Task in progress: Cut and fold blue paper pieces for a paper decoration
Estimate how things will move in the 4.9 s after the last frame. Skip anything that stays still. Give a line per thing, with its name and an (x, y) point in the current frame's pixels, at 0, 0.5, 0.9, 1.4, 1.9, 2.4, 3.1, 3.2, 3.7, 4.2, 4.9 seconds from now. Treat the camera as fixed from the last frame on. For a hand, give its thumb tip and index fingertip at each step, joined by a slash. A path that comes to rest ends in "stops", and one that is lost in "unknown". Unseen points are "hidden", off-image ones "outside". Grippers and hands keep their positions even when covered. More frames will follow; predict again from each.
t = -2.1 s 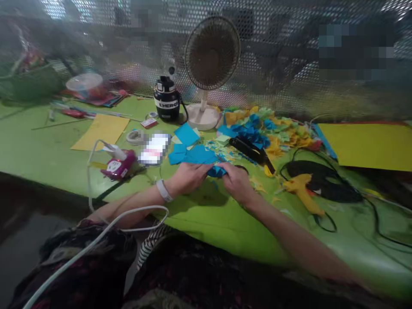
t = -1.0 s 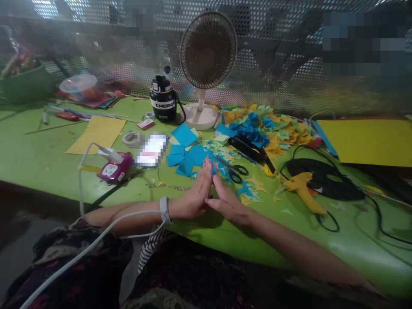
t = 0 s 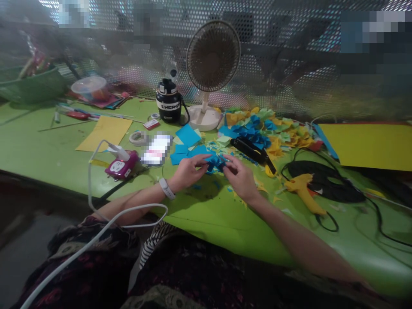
black scissors: (238, 169) (238, 169) (238, 169) (238, 169) (238, 172) (239, 169) (247, 159) (245, 158) (224, 164) (219, 168) (220, 167)
blue paper square: hidden hidden hidden (193, 158) (210, 174) (209, 170) (209, 166) (206, 159) (200, 150) stops
left hand: (207, 165)/(212, 156) (203, 162)/(208, 151) (189, 147)/(190, 143) (196, 164)/(196, 159) (209, 174)/(207, 166) (212, 166)/(205, 163) (209, 164)/(203, 151) (209, 163)/(203, 150) (207, 154)/(204, 154) (209, 156)/(206, 158) (210, 158)/(206, 161)
right hand: (222, 167)/(220, 156) (223, 165)/(218, 160) (223, 165)/(219, 158) (238, 165)/(240, 166) (238, 176)/(240, 171) (243, 175)/(247, 172) (249, 171)/(252, 167) (245, 167)/(251, 165) (220, 177)/(225, 176) (215, 183)/(223, 178) (215, 183)/(222, 179)

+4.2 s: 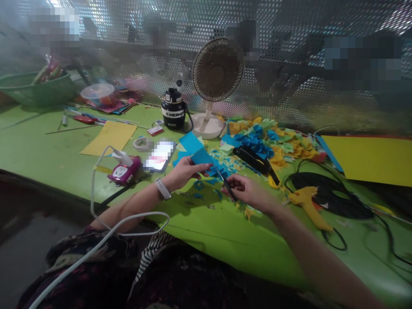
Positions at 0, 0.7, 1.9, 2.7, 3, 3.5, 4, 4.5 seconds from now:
blue paper square: (202, 159) (203, 160) (203, 160) (203, 161) (205, 162) (207, 164) (208, 167) (209, 168)

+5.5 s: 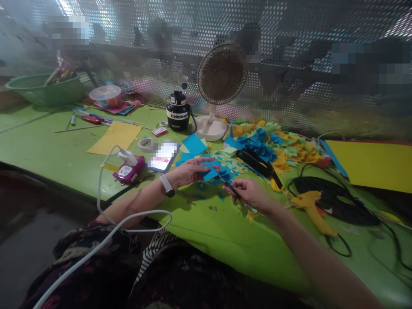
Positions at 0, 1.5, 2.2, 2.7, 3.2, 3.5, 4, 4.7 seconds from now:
black scissors: (229, 186) (247, 171) stops
blue paper square: (211, 173) (207, 180) (209, 195) (215, 200) stops
narrow blue paper strip: hidden (214, 171) (222, 192) (226, 176) (223, 186) (222, 186) (221, 189) (225, 185)
left hand: (210, 168)/(216, 160) (210, 170)/(215, 166) (220, 189)/(221, 182) (219, 176)/(221, 174) (221, 181)/(227, 190) (223, 179)/(224, 188) (225, 185)/(223, 189) (225, 191)/(223, 193)
right hand: (220, 190)/(231, 194) (249, 178)/(254, 180) (217, 183)/(226, 192) (235, 176)/(235, 181) (226, 186)/(226, 187) (225, 193)/(218, 191) (222, 195)/(218, 196) (226, 182)/(228, 190)

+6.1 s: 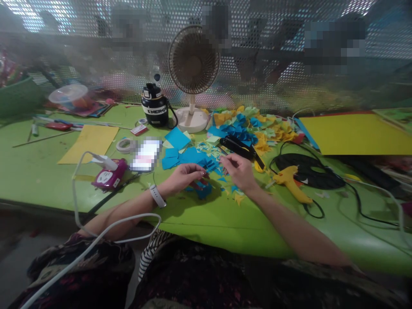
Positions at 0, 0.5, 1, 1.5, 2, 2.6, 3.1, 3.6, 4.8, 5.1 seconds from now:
narrow blue paper strip: (207, 174) (204, 172) (204, 171) (204, 171) (204, 169) (202, 163) stops
dark pen-like tool: hidden hidden hidden hidden (242, 160) (219, 171) stops
left hand: (209, 173)/(205, 175) (204, 169)/(203, 170) (204, 169)/(203, 170) (205, 168)/(204, 170) (204, 168)/(203, 169) (201, 160)/(200, 161) (201, 162)/(201, 161) stops
right hand: (219, 157)/(222, 166) (220, 163)/(218, 165) (241, 158)/(240, 156) (240, 158)/(239, 158) (243, 163)/(243, 162) (214, 174)/(211, 172) stops

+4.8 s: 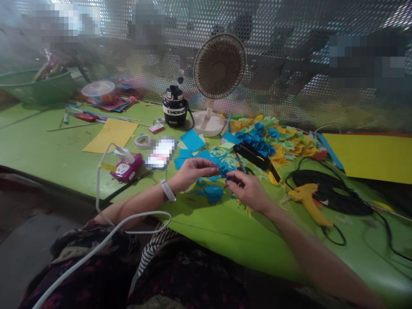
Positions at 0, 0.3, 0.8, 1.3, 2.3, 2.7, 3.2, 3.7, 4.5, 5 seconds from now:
dark pen-like tool: (234, 179) (235, 180) (234, 181) (234, 182) (226, 184) (225, 187) (226, 189) (227, 191) (227, 186) (228, 184)
left hand: (219, 169)/(215, 168) (219, 170)/(215, 168) (219, 170)/(216, 169) (219, 171)/(216, 170) (218, 169)/(212, 173) (220, 172)/(212, 174) (221, 173)/(213, 176) (222, 174)/(214, 178) (219, 171)/(212, 175) (219, 171)/(215, 174)
right hand: (226, 181)/(223, 179) (226, 181)/(223, 179) (225, 182)/(222, 181) (225, 184)/(221, 183) (218, 184)/(213, 183) (215, 188)/(216, 192) (214, 190)/(217, 194) (217, 192)/(216, 193) (219, 186)/(213, 184) (220, 185)/(215, 184)

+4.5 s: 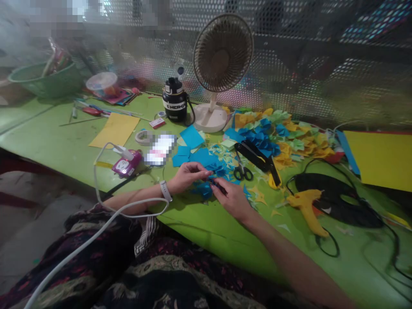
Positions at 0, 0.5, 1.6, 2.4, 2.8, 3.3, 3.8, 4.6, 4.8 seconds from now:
narrow blue paper strip: (211, 176) (211, 174) (205, 167) (209, 170) (208, 170) (209, 169) (208, 170) (205, 165) (206, 165)
dark pen-like tool: (220, 187) (221, 185) (217, 179) (221, 182) stops
left hand: (211, 173)/(205, 175) (211, 173)/(208, 175) (206, 164)/(201, 169) (208, 168)/(203, 171) (208, 167)/(206, 170) (207, 167)/(206, 168) (208, 169)/(204, 170) (205, 162)/(203, 164) (205, 163)/(203, 164)
right hand: (211, 186)/(207, 184) (213, 185)/(209, 184) (205, 180)/(207, 171) (212, 180)/(210, 175) (211, 178)/(210, 178) (214, 176)/(211, 175) (210, 180)/(210, 175) (211, 179)/(211, 174) (215, 176)/(211, 176)

